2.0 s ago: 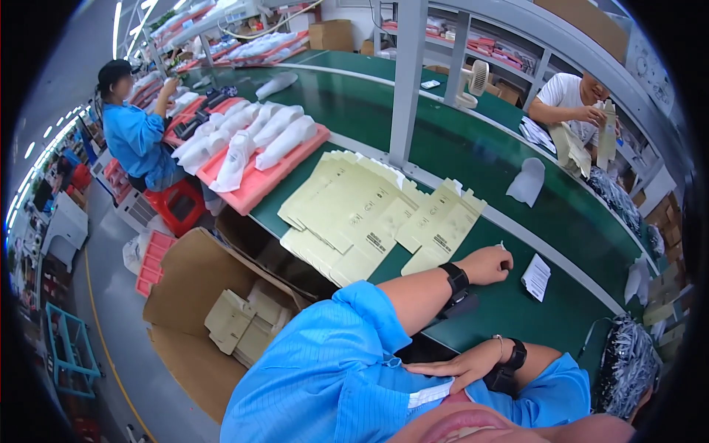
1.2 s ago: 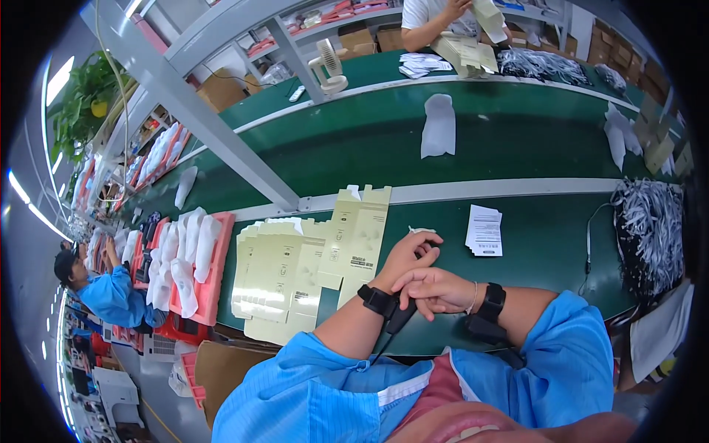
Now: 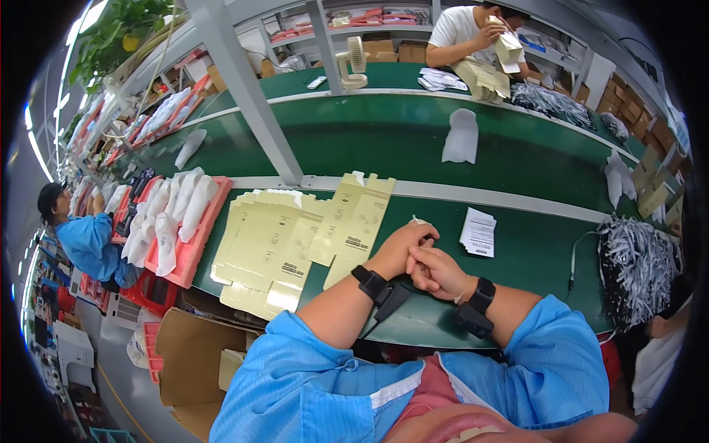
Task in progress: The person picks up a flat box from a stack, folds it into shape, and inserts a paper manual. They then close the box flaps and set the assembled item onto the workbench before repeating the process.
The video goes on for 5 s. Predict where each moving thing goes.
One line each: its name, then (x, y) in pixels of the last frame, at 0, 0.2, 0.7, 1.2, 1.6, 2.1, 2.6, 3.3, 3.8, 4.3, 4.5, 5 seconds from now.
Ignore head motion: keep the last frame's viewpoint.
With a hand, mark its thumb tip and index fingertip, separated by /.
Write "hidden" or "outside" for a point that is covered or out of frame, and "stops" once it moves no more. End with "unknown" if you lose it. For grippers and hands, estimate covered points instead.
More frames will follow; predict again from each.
right hand: (414, 245)/(409, 269) (416, 246)/(411, 272) (426, 242)/(425, 268) (421, 242)/(423, 268) (423, 239)/(424, 265) (421, 242)/(423, 270) (414, 246)/(413, 274) (408, 254)/(410, 281) (408, 255)/(409, 281) (406, 258)/(407, 284) (408, 258)/(409, 285) (416, 251)/(418, 279)

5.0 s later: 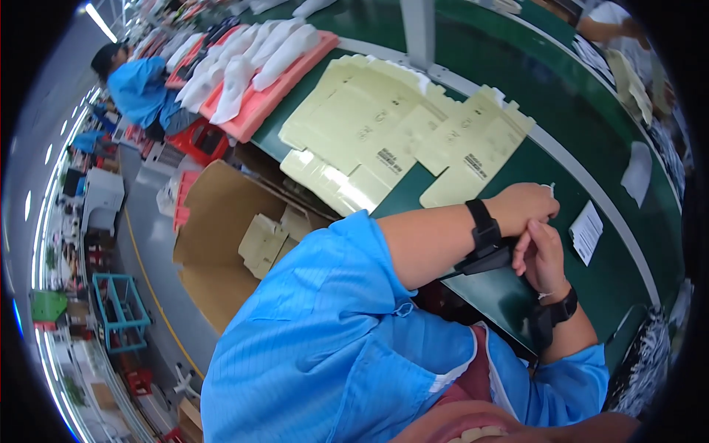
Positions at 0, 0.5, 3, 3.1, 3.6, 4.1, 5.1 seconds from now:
pale yellow cardboard box: (474, 144) (474, 144) (474, 144) (474, 144) (474, 144) (474, 144) (499, 142)
left hand: (543, 220)/(545, 216) (544, 221)/(545, 217) (541, 222)/(543, 217) (542, 221)/(544, 217) (541, 222)/(544, 217) (544, 225)/(546, 220) (515, 166)/(499, 101)
right hand: (534, 217)/(520, 247) (539, 215)/(526, 246) (536, 216)/(521, 246) (536, 216)/(521, 246) (536, 216)/(522, 245) (534, 216)/(520, 246) (531, 213)/(516, 228)

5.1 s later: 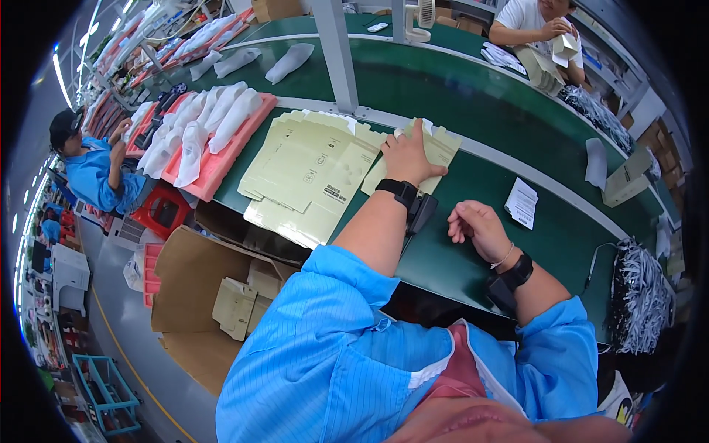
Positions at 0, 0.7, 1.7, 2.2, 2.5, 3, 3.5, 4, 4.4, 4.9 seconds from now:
pale yellow cardboard box: (421, 155) (469, 121) (470, 144) (481, 144) (472, 147) (469, 137) (459, 129) (461, 134) (479, 144) (510, 162)
white paper manual: (522, 203) (522, 203) (522, 203) (522, 203) (522, 203) (522, 203) (522, 203) (516, 204) (552, 128) (547, 141)
left hand: (442, 173)/(415, 123) (453, 125)/(418, 93) (473, 169)/(440, 107) (466, 161)/(467, 134) (460, 160)/(466, 136) (466, 150)/(447, 103) (467, 153)/(442, 120) (468, 156)/(448, 121) (479, 175)/(462, 132) (485, 201)/(487, 144)
right hand: (461, 202)/(453, 219) (485, 143)/(487, 119) (481, 161)/(488, 107) (479, 156)/(482, 121) (469, 156)/(479, 124) (470, 152)/(478, 130) (508, 213)/(507, 174) (519, 227)/(513, 194) (555, 153)/(560, 147) (520, 178)/(521, 162)

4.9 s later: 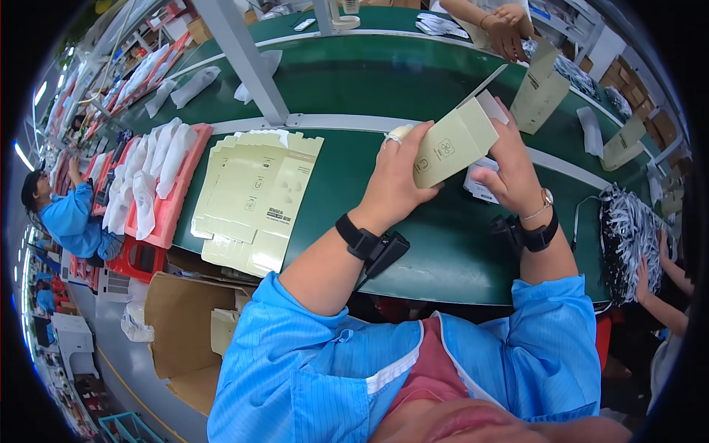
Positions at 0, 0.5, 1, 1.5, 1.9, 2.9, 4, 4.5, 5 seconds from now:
pale yellow cardboard box: (454, 142) (458, 77) (525, 105) stops
pale yellow cardboard box: (260, 190) (260, 190) (260, 190) (260, 184) (327, 137) (391, 137) (401, 116) stops
left hand: (438, 187)/(427, 125) (424, 155)/(418, 125) (401, 142)/(398, 123) (297, 198)/(262, 155) (326, 138)/(294, 89) (414, 169)/(379, 121) (385, 128)/(401, 105) (410, 136)/(375, 105) (412, 136)/(379, 105)
right hand: (471, 156)/(469, 138) (475, 71)/(480, 56) (405, 164)/(400, 146) (393, 196)/(388, 185) (393, 155)/(389, 142) (425, 143)/(428, 85) (409, 178)/(401, 138) (481, 208)/(483, 187) (492, 183)/(492, 176)

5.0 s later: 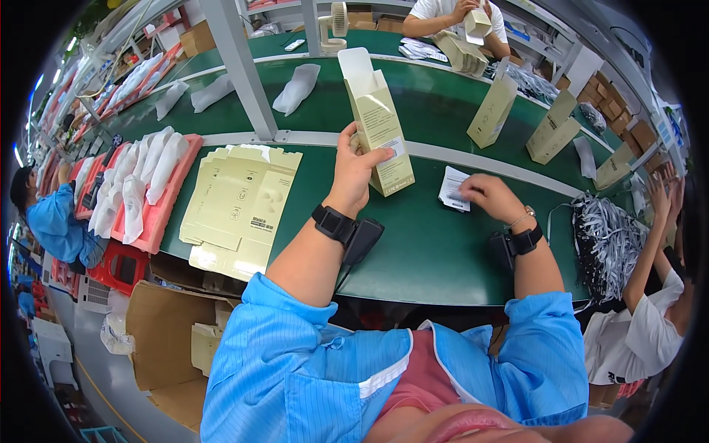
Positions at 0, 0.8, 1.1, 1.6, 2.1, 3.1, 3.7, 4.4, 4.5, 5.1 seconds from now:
pale yellow cardboard box: (379, 133) (389, 118) (434, 99) (437, 112) stops
pale yellow cardboard box: (244, 202) (244, 202) (244, 202) (244, 202) (232, 205) (399, 140) (381, 160) (390, 184) (392, 181) (387, 147)
left hand: (392, 152)/(362, 123) (403, 158)/(370, 118) (403, 156)/(388, 126) (377, 139)/(368, 122) (287, 195)/(249, 167) (417, 160)/(407, 114) (393, 185)/(393, 152) (390, 192)/(395, 153) (392, 187)/(394, 145) (369, 154)/(367, 125)
right hand: (466, 195)/(466, 189) (418, 117)/(421, 102) (458, 87)/(462, 77) (403, 177)/(399, 155) (394, 202)/(383, 191) (478, 105)/(458, 82) (429, 136)/(405, 104) (403, 187)/(393, 155) (407, 176)/(393, 150) (426, 198)/(418, 164)

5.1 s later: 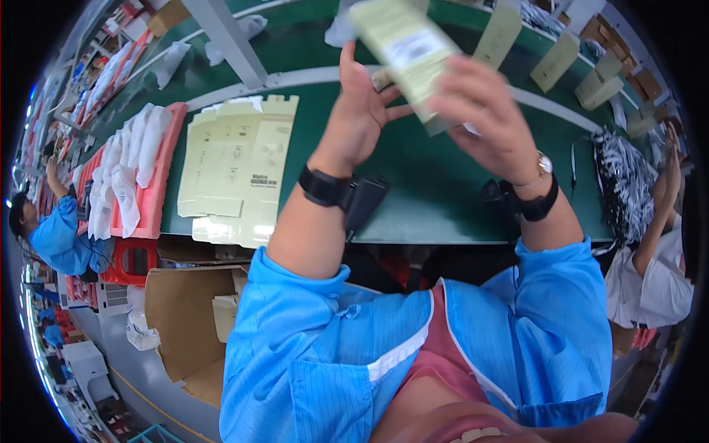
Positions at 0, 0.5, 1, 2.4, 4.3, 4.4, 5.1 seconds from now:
pale yellow cardboard box: (410, 55) (388, 75) (416, 73) (338, 17) (394, 3) stops
pale yellow cardboard box: (239, 161) (239, 161) (239, 161) (239, 161) (410, 86) stops
white paper manual: hidden (473, 113) (445, 26) hidden hidden hidden hidden
left hand: (383, 73)/(370, 50) (395, 76)/(357, 53) (421, 107)/(385, 56) (389, 85)/(392, 72) (407, 112)/(382, 57) (407, 112)/(383, 58) (414, 117)/(391, 67)
right hand: (452, 123)/(446, 79) (482, 136)/(477, 118) (482, 37)/(478, 27) outside (429, 85)/(417, 27) (427, 85)/(417, 25) (437, 75)/(409, 17)

